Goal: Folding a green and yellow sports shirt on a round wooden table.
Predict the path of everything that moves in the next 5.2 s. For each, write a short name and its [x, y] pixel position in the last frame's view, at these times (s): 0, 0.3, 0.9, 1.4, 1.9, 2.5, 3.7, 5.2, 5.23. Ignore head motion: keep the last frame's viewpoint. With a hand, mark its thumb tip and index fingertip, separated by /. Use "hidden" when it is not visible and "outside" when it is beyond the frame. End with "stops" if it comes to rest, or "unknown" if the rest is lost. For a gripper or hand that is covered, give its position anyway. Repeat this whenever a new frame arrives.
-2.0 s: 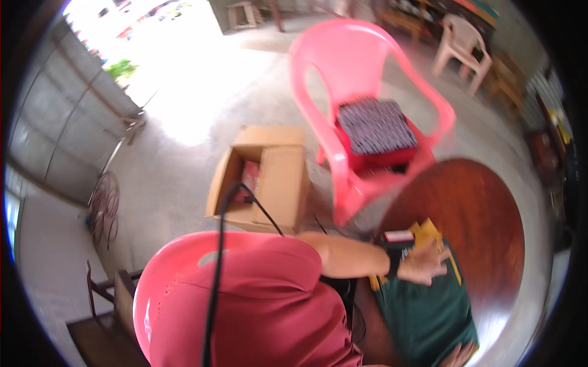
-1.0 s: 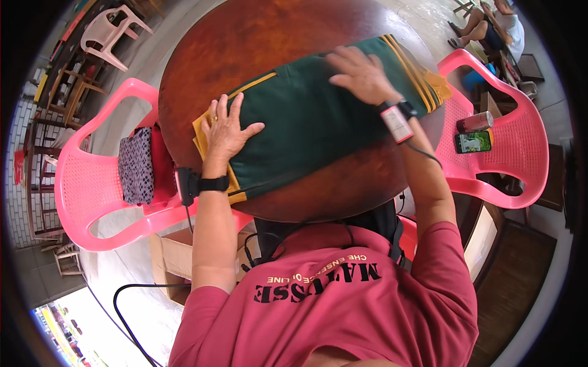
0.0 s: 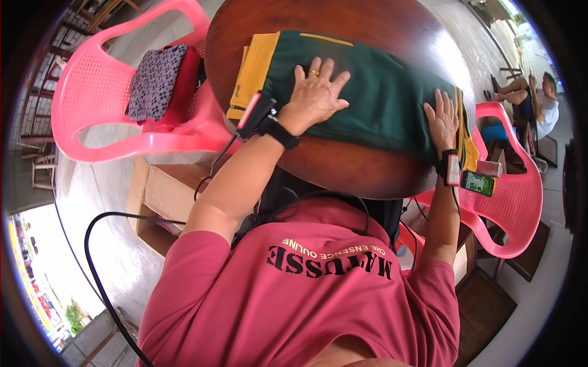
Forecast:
green and yellow sports shirt: [363, 95] [363, 95] [363, 95] [357, 93] [347, 95] [345, 85] [373, 79] stops
left hand: [342, 101]/[344, 74] [340, 100]/[339, 69] [276, 63]/[267, 38] [343, 111]/[357, 99] [341, 114]/[356, 100] [342, 115]/[357, 100] [304, 58]/[302, 42] [278, 53]/[273, 44] [278, 51]/[273, 41]
right hand: [425, 105]/[438, 90] [437, 108]/[447, 94] [422, 171]/[427, 133] [434, 162]/[432, 144] [466, 31]/[472, 18] [417, 54]/[427, 38] [424, 83]/[436, 69] [314, 71]/[320, 60] [314, 70]/[320, 59]

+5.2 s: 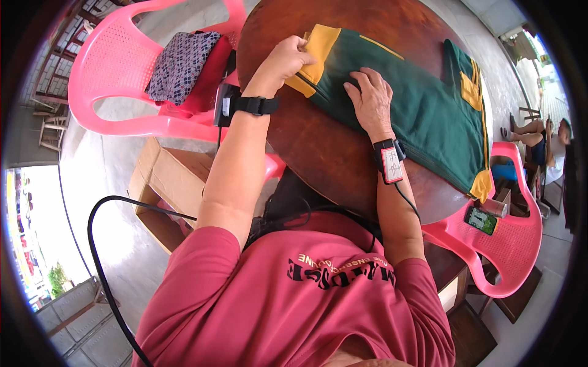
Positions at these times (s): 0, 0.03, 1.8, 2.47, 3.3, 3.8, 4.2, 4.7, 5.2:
green and yellow sports shirt: [404, 106] [405, 106] [406, 110] [409, 115] [428, 122] [418, 125] stops
left hand: [314, 60]/[310, 50] [314, 58]/[310, 46] [309, 41]/[308, 47] [292, 39]/[290, 40] [371, 79]/[370, 48] [387, 98]/[387, 65] [368, 70]/[372, 51] [361, 109]/[363, 77] [350, 119]/[350, 77]
right hand: [346, 85]/[354, 75] [346, 84]/[354, 75] [309, 118]/[313, 95] [301, 121]/[292, 111] [296, 124]/[286, 103] [286, 131]/[286, 100] [301, 172]/[292, 148] [417, 129]/[429, 110] [446, 155]/[460, 144]

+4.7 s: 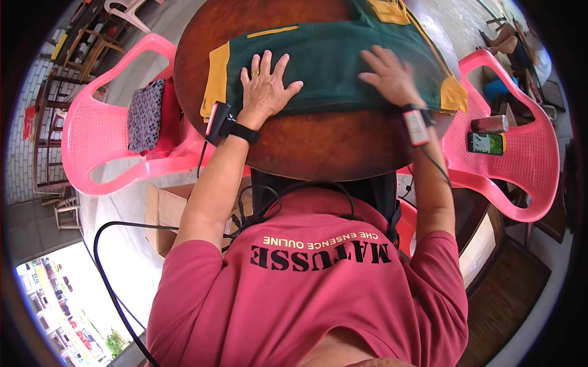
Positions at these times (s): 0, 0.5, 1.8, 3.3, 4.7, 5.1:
green and yellow sports shirt: [331, 66] [331, 66] [331, 66] [318, 71] [305, 62] [298, 69]
left hand: [298, 84]/[285, 55] [290, 97]/[274, 61] [272, 68]/[253, 44] [263, 76]/[237, 52] [226, 45]/[218, 23] [320, 66]/[299, 45]
right hand: [363, 76]/[368, 53] [411, 88]/[421, 71] unknown

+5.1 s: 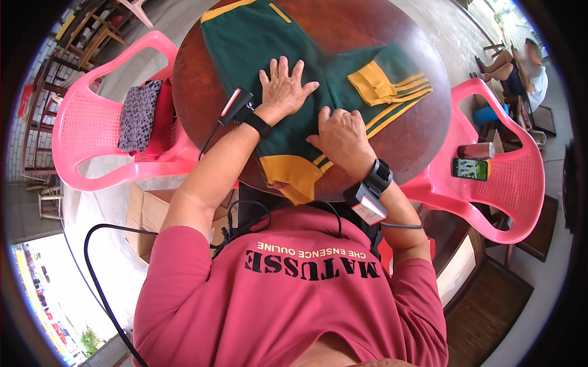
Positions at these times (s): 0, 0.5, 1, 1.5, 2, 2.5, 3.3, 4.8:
green and yellow sports shirt: [299, 92] [289, 89] [301, 88] [306, 92] [297, 103] [309, 111] [288, 113] [304, 114]
left hand: [317, 86]/[298, 63] [304, 77]/[296, 51] [303, 96]/[310, 66] [318, 110]/[324, 81] [332, 149]/[344, 115] [336, 170]/[345, 162] [299, 143]/[256, 97] [295, 145]/[311, 141]
right hand: [313, 137]/[329, 121] [389, 78]/[393, 62] [402, 158]/[412, 128] [411, 188]/[401, 170] [411, 195]/[410, 186] [452, 135]/[461, 120] [345, 49]/[339, 36] [253, 106]/[254, 100]

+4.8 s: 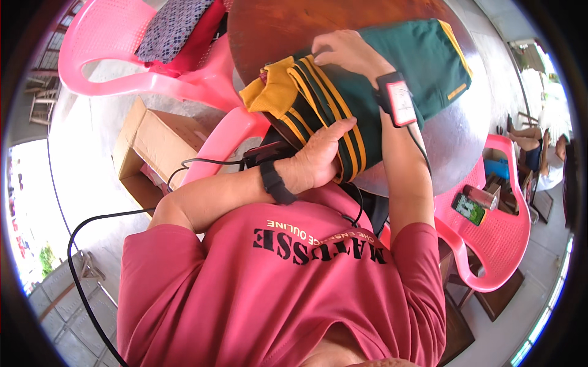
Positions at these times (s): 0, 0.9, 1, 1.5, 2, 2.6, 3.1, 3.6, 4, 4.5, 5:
green and yellow sports shirt: [363, 92] [367, 94] [367, 95] [369, 85] [374, 87] [382, 79] [386, 88] [379, 94] [377, 102] [379, 97] [384, 85]
left hand: [351, 119]/[363, 121] [335, 124]/[345, 122] [326, 127]/[338, 126] [312, 127]/[323, 121] [336, 88]/[346, 55] [355, 114]/[357, 75] [384, 87]/[389, 59] [361, 96]/[369, 67] [363, 101]/[378, 67] [325, 115]/[342, 109] [312, 110]/[345, 95]
right hand: [316, 61]/[317, 55] [295, 58]/[299, 51] [298, 56]/[302, 48] [301, 54]/[303, 38] [350, 118]/[371, 81] [387, 126]/[392, 91] [368, 126]/[401, 92] [390, 124]/[408, 101] [395, 133]/[409, 106] [384, 158]/[385, 141] [408, 120]/[409, 99]

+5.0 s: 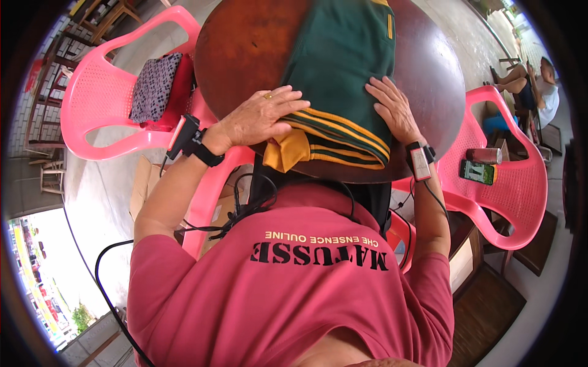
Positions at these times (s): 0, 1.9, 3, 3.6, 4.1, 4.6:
green and yellow sports shirt: [338, 83] [343, 46] [344, 76] [348, 67] [341, 78] [340, 82]
left hand: [282, 127]/[304, 105] [313, 35]/[313, 39] [310, 62]/[317, 64] [323, 37]/[319, 32] [302, 62]/[291, 54] [297, 67]/[291, 56]
right hand: [375, 105]/[368, 86] [390, 61]/[387, 62] [383, 101]/[386, 91] [385, 89]/[390, 84] [388, 94]/[387, 85] [378, 43]/[375, 38]

